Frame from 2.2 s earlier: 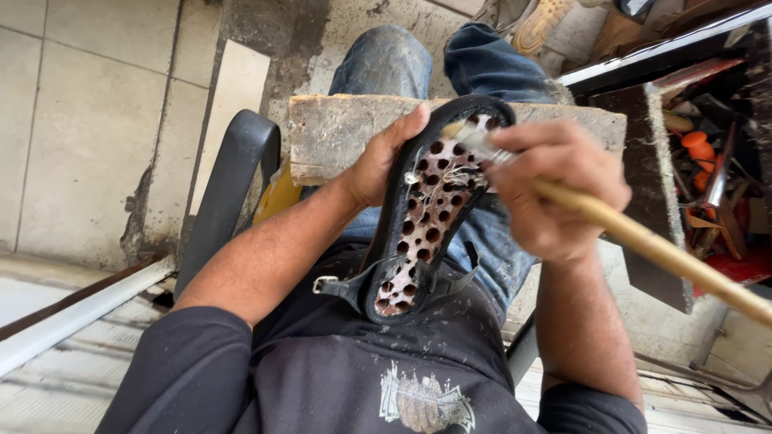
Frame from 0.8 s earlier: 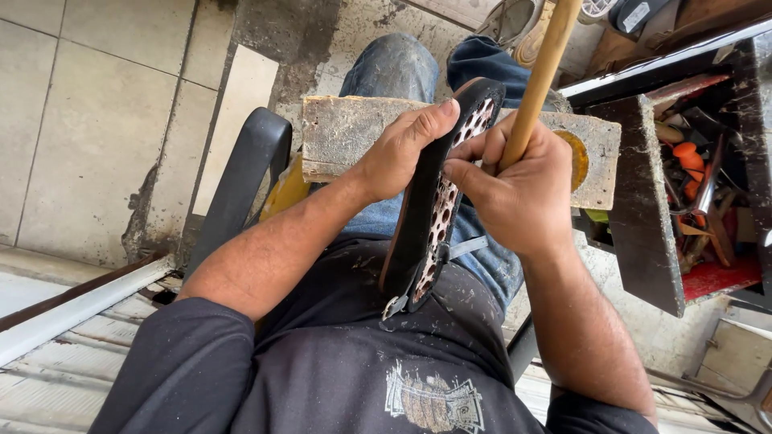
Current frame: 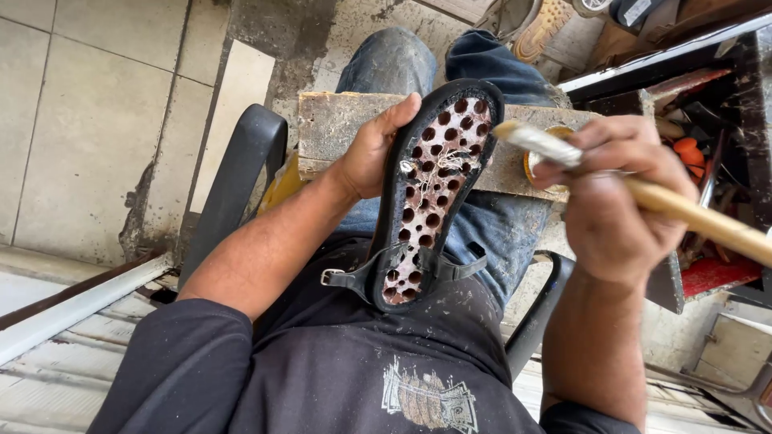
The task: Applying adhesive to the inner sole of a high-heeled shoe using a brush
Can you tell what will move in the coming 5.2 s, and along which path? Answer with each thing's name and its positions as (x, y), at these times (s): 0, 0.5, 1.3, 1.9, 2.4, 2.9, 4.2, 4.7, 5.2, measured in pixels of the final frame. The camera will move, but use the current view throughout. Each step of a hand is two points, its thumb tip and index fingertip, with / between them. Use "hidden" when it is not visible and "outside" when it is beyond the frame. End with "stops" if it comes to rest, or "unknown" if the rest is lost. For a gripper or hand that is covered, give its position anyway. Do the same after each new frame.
black sandal with perforated inner sole: (431, 199) (432, 202) (436, 201) (433, 183) (421, 175) (416, 176) stops
long wooden-handled brush: (639, 193) (599, 212) (637, 187) (708, 191) (683, 210) (555, 202) (580, 192) (564, 194) (589, 226)
left hand: (416, 96)/(464, 122) (422, 103)/(443, 140) (421, 103)/(472, 126) (404, 159)/(447, 188) (393, 168)/(429, 171) (391, 167)/(414, 165) (388, 171)/(412, 165) (394, 164)/(415, 163) (394, 172)/(416, 170)
right hand: (580, 169)/(586, 169) (476, 162)/(494, 170) (521, 151)/(523, 167) (590, 168)/(596, 161) (611, 174)/(615, 178) (459, 183)/(477, 178) (476, 134)/(486, 141) (450, 157)/(464, 162) (483, 133)/(495, 139)

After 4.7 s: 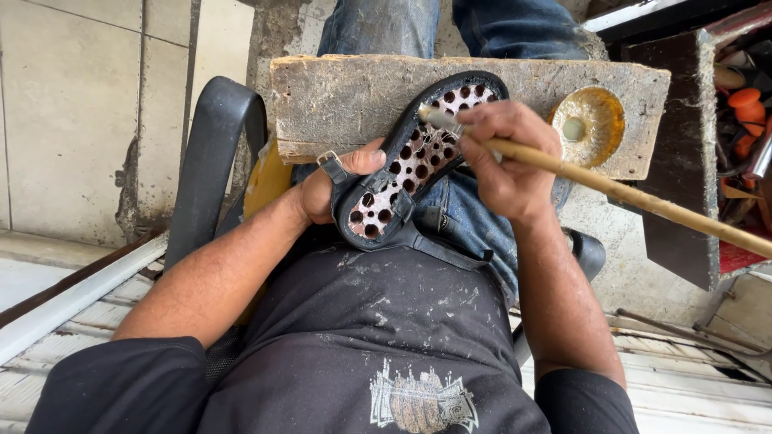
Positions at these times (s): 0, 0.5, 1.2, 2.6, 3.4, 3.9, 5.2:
long wooden-handled brush: (597, 182) (628, 223) (642, 190) (649, 154) (661, 115) (649, 133) (755, 194)
left hand: (386, 149)/(412, 146) (388, 154)/(415, 148) (393, 155)/(421, 147) (393, 154)/(419, 143) (392, 163)/(419, 149) (393, 157)/(418, 148) (372, 153)/(415, 142)
right hand: (454, 136)/(472, 142) (495, 105)/(511, 112) (500, 97)/(514, 108) (515, 105)/(528, 113) (536, 94)/(551, 102) (502, 100)/(515, 108) (608, 128)/(622, 146)

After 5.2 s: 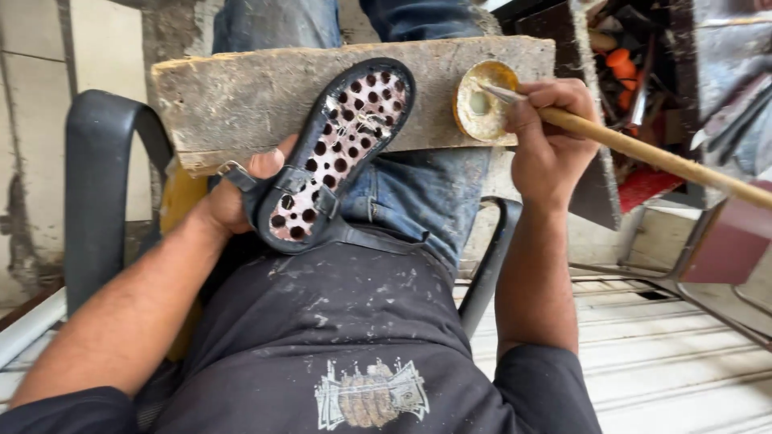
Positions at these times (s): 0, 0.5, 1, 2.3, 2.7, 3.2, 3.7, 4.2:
long wooden-handled brush: (627, 145) (610, 136) (472, 185) (500, 128) (475, 142) (466, 182) (467, 178) (497, 161)
left hand: (284, 156)/(329, 138) (274, 144)/(332, 167) (276, 135)/(331, 163) (275, 142)/(341, 165) (279, 137)/(330, 163) (286, 144)/(317, 168) (281, 145)/(325, 161) (277, 142)/(338, 164)
right hand: (505, 102)/(519, 117) (534, 98)/(544, 108) (388, 184)/(406, 177) (382, 98)/(393, 98) (352, 142)/(373, 141) (340, 179)/(358, 181) (340, 179)/(355, 181) (362, 116)/(371, 121)

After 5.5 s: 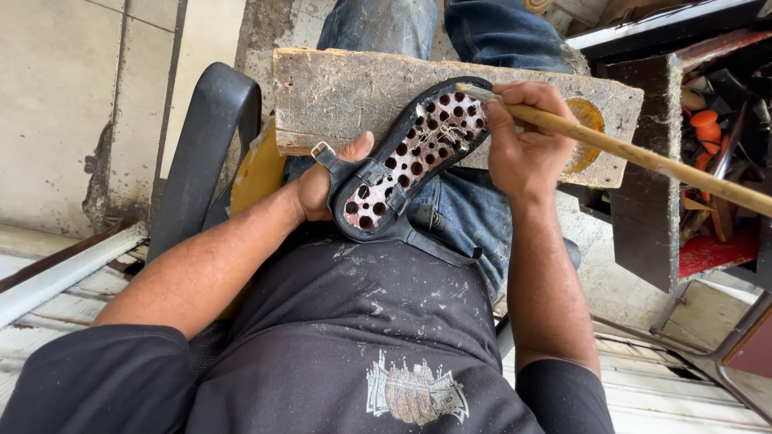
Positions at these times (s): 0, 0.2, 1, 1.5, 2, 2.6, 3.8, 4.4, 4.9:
long wooden-handled brush: (615, 146) (587, 143) (626, 144) (675, 183) (719, 172) (534, 214) (539, 181) (508, 248) (521, 245)
left hand: (374, 126)/(410, 167) (372, 124)/(410, 161) (370, 130)/(412, 165) (362, 128)/(409, 160) (363, 125)/(411, 157) (366, 133)/(401, 162) (368, 130)/(407, 160) (364, 133)/(404, 152) (370, 128)/(399, 151)
right hand: (488, 100)/(501, 105) (441, 141)/(460, 138) (472, 130)/(487, 132) (532, 143)/(557, 148) (600, 129)/(620, 137) (425, 204)/(446, 200) (432, 166)/(452, 166) (395, 211)/(403, 214) (404, 197)/(418, 206)

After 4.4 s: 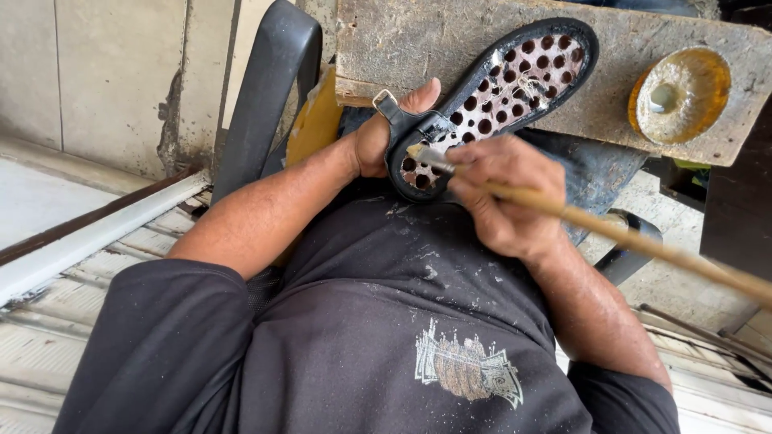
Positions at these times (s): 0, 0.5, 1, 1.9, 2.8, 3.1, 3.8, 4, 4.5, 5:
black sandal with perforated inner sole: (482, 108) (485, 108) (482, 107) (484, 110) (481, 107) (483, 106) (482, 110) (487, 102) (488, 69) (513, 59)
long wooden-handled brush: (591, 222) (605, 221) (654, 168) (695, 139) (652, 101) (651, 161) (730, 168) outside outside (693, 163)
left hand: (432, 84)/(471, 110) (437, 80)/(466, 108) (438, 80)/(480, 119) (439, 82)/(486, 121) (431, 78)/(473, 116) (434, 86)/(465, 116) (435, 83)/(478, 127) (431, 58)/(487, 124) (425, 168)/(398, 42) (456, 149)/(434, 24)
right hand: (461, 172)/(469, 175) (471, 158)/(485, 168) (510, 110)/(522, 125) (552, 64)/(562, 71) (502, 115)/(517, 116) (489, 139)/(506, 144) (548, 99)/(554, 106) (683, 101)/(707, 111) (712, 89)/(739, 94) (579, 136)/(613, 132)

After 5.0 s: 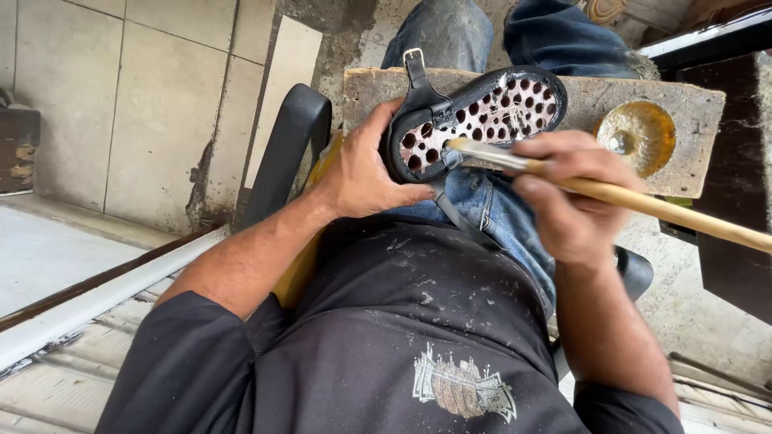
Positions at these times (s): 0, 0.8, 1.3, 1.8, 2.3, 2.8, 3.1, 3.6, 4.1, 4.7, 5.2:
black sandal with perforated inner sole: (470, 123) (466, 122) (469, 120) (470, 120) (469, 125) (471, 132) (468, 128) (468, 125) (472, 120) (412, 108) (417, 183)
long wooden-handled brush: (609, 193) (598, 177) (560, 187) (567, 180) (593, 177) (625, 198) (665, 155) (656, 145) (606, 202) outside outside
left hand: (432, 193)/(408, 101) (423, 193)/(406, 109) (426, 191)/(408, 110) (426, 190)/(410, 114) (426, 191)/(407, 111) (433, 188)/(407, 113) (432, 196)/(406, 115) (431, 193)/(403, 113) (431, 183)/(406, 114) (345, 132)/(357, 9) (361, 71)/(435, 43)
right hand: (523, 178)/(545, 173) (483, 141)/(507, 144) (447, 172)/(466, 170) (451, 165)/(470, 166) (490, 136)/(505, 144) (486, 150)/(507, 155) (542, 112)/(554, 118) (542, 109)/(556, 112) (477, 151)/(499, 156) (666, 141)/(690, 144) (698, 156)/(718, 152)

